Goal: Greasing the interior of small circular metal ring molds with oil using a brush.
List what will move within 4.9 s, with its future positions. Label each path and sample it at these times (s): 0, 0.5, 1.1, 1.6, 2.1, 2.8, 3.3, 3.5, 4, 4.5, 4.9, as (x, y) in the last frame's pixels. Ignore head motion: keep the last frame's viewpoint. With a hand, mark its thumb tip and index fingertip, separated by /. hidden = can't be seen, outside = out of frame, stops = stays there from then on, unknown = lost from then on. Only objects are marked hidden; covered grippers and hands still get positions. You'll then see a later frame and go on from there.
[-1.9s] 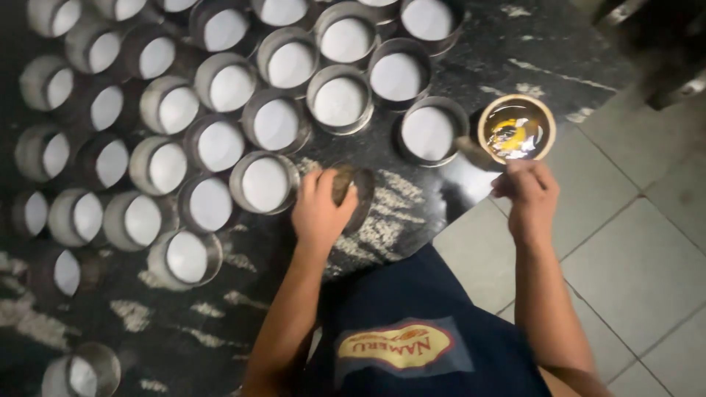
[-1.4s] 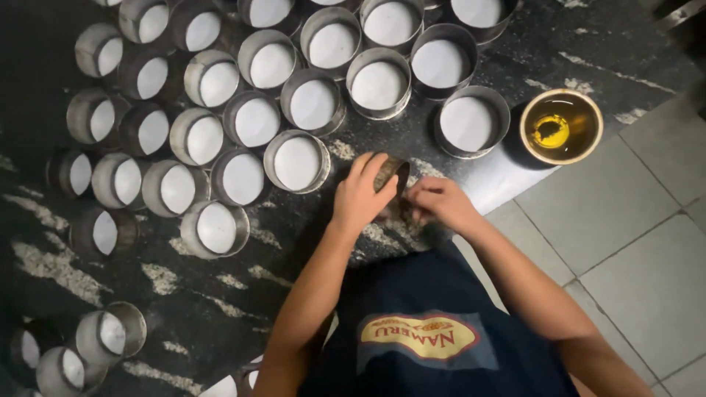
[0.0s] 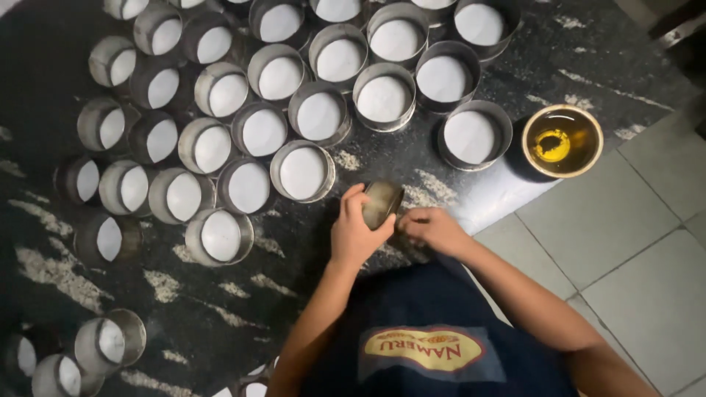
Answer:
wooden-handled pastry brush: (399, 216) (403, 198) (395, 203) (387, 248) (405, 226) (430, 205) (556, 158) (557, 160) (571, 150) (557, 163) (423, 173)
dark bronze metal ring mold: (382, 205) (383, 194) (368, 206) (313, 267) (184, 335) (85, 322) stops
silver metal ring mold: (219, 236) (219, 236) (219, 236) (219, 236) (219, 236) (209, 249) (318, 246) (351, 238) (384, 210) (392, 184) (396, 183)
left hand: (392, 216)/(367, 187) (392, 215)/(374, 182) (376, 232)/(353, 198) (301, 262)/(295, 256) (173, 367)/(195, 358) (201, 265)/(212, 271) (301, 267)/(303, 278) (321, 250)/(314, 259) (356, 205)/(338, 197) (390, 179)/(373, 153) (403, 171)/(385, 146)
right hand: (407, 224)/(403, 224) (408, 208)/(413, 206) (400, 209)/(403, 207) (414, 233)/(410, 236) (434, 216)/(430, 220) (460, 206)/(456, 208) (569, 176)/(569, 177) (566, 175)/(567, 175) (577, 173)/(578, 173) (567, 177)/(565, 178) (437, 183)/(437, 177)

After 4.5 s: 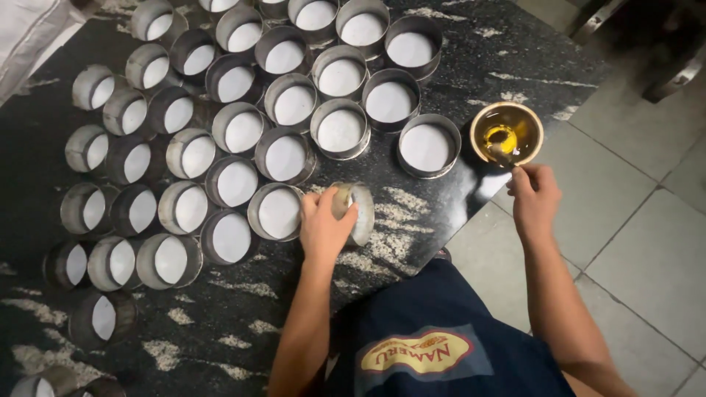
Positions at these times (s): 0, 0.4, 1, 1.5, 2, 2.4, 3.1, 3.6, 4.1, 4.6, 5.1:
wooden-handled pastry brush: (505, 159) (386, 195) (377, 223) (371, 242) (371, 244) (366, 241) (367, 242) (392, 247) (393, 233) (449, 200) (516, 145)
silver metal ring mold: (351, 213) (356, 212) (348, 230) (339, 241) (330, 238) (328, 250) (320, 251) (277, 344) outside outside outside
silver metal ring mold: (277, 212) (277, 212) (277, 212) (277, 212) (277, 212) (277, 212) (277, 212) (277, 212) (277, 212) (277, 212) (301, 207)
left hand: (356, 208)/(335, 188) (366, 198)/(345, 179) (365, 232)/(341, 214) (362, 241)/(334, 227) (353, 246)/(326, 228) (348, 242)/(327, 221) (351, 259)/(326, 237) (278, 356)/(272, 349) outside (216, 303)/(223, 299) (301, 233)/(312, 239)
right hand: (517, 169)/(517, 170) (401, 202)/(400, 196) (387, 238)/(386, 229) (378, 249)/(377, 245) (377, 251)/(377, 253) (371, 249)/(372, 247) (370, 248)/(373, 247) (416, 227)/(413, 234) (420, 215)/(418, 224) (483, 197)/(478, 200) (530, 160)/(530, 157)

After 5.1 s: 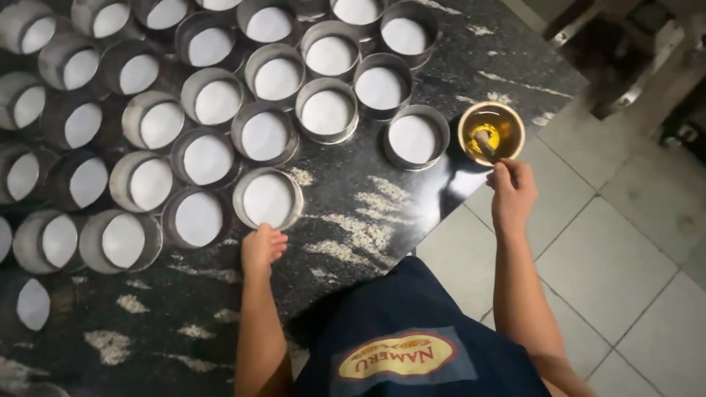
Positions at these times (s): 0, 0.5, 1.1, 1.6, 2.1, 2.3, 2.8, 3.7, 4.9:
wooden-handled pastry brush: (489, 149) (477, 155) (491, 145) (440, 170) (365, 205) (366, 220) (366, 218) (360, 233) (355, 234)
silver metal ring mold: (268, 200) (315, 224) (336, 207) (344, 205) (339, 208) (328, 213) (324, 217) (320, 230) (289, 254)
left hand: (267, 227)/(278, 233) (294, 248)/(300, 263) (313, 212)/(292, 201) (345, 196)/(330, 178) (355, 202)/(340, 179) (354, 219)/(326, 196) (345, 229)/(322, 200) (346, 223)/(326, 200) (336, 239)/(317, 217)
right hand: (501, 164)/(501, 161) (489, 165)/(488, 164) (503, 165)/(503, 162) (472, 177)/(468, 175) (369, 212)/(369, 203) (370, 226)/(368, 232) (373, 224)/(373, 231) (365, 242)/(367, 249) (364, 242)/(366, 250)

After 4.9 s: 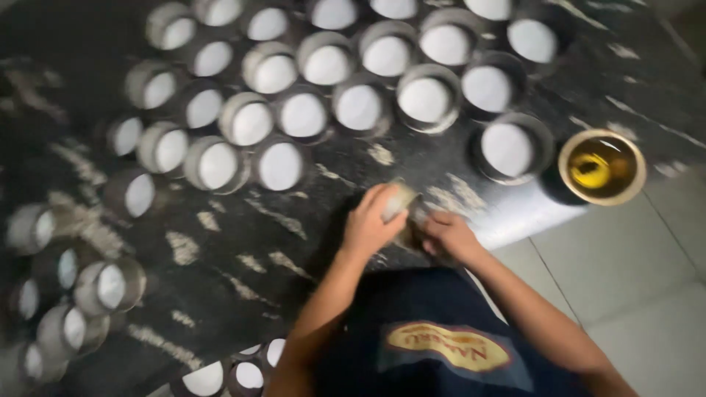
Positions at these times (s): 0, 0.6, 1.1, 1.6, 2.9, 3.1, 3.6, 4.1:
wooden-handled pastry brush: (419, 215) (473, 214) (490, 209) (607, 179) (557, 168) (452, 187) (448, 197) (432, 199)
silver metal ring mold: (398, 202) (248, 276) (159, 292) (152, 289) stops
dark metal ring mold: (280, 165) (280, 165) (280, 165) (287, 167) (423, 178) (436, 190) (447, 175) (420, 189)
left hand: (404, 213)/(392, 186) (235, 295)/(236, 294) (200, 284)/(190, 288) (286, 189)/(291, 197) (412, 170)/(401, 146) (433, 172)/(422, 156) (448, 186)/(439, 162) (422, 195)/(404, 173)
right hand: (426, 225)/(425, 233) (515, 216)/(507, 219) (531, 213)/(521, 218) (629, 200)/(622, 201) (590, 185)/(580, 184) (475, 194)/(471, 196) (448, 211)/(449, 211) (437, 216)/(438, 212)

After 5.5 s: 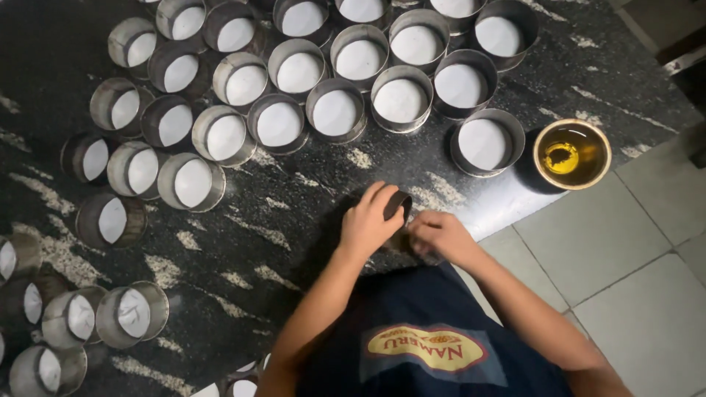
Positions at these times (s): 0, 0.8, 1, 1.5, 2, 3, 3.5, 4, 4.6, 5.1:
wooden-handled pastry brush: (410, 225) (408, 227) (402, 226) (426, 233) (422, 228) (564, 186) (547, 184) (555, 184) (554, 187) (457, 194)
dark metal ring mold: (396, 206) (381, 217) (371, 230) (281, 276) (172, 311) hidden hidden hidden hidden (95, 307)
grey metal ring mold: (488, 142) (488, 142) (488, 142) (488, 142) (488, 142) (488, 142) (488, 142) (472, 156) (429, 186) (445, 192)
left hand: (400, 210)/(392, 187) (389, 244)/(374, 216) (386, 244)/(365, 218) (271, 283)/(268, 276) (171, 336)/(179, 333) (408, 193)/(407, 190) (415, 179)/(411, 189) (445, 165)/(434, 181) (404, 181)/(390, 183) (448, 189)/(440, 160)
right hand: (413, 228)/(413, 232) (414, 229)/(415, 231) (409, 237)/(409, 235) (454, 229)/(448, 227) (449, 225)/(446, 230) (582, 208)/(577, 206) (559, 201)/(555, 199) (568, 200)/(563, 199) (567, 204)/(563, 203) (467, 203)/(467, 203)

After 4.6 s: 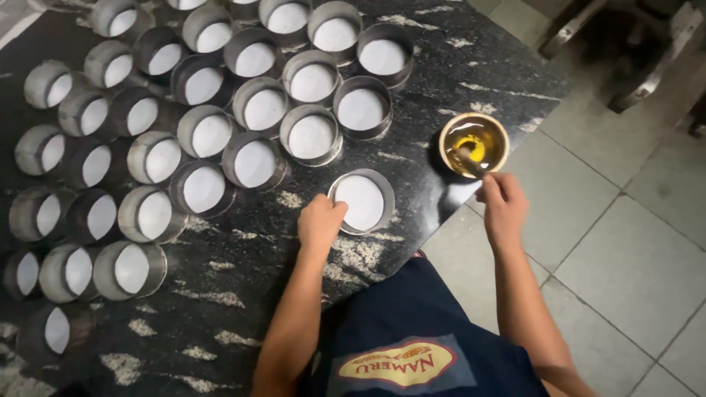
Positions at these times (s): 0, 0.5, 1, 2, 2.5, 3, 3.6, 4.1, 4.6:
wooden-handled pastry brush: (472, 167) (392, 200) (392, 223) (384, 227) (373, 237) (363, 231) (361, 228) (360, 258) (339, 267)
grey metal ring mold: (361, 202) (373, 204) (373, 211) (362, 215) (351, 222) (343, 230) (336, 237) (273, 321) outside
left hand: (342, 203)/(331, 208) (379, 199)/(364, 175) (378, 232)/(360, 199) (368, 225)/(353, 196) (360, 228)/(339, 205) (351, 233)/(327, 213) (350, 245)/(319, 225) (245, 346)/(239, 340) outside
right hand: (487, 179)/(485, 179) (402, 205)/(404, 205) (396, 228)/(397, 228) (389, 235)/(386, 237) (378, 242)/(379, 243) (371, 247)/(375, 241) (371, 239)/(373, 236) (386, 242)/(378, 243) (357, 252)/(357, 252)

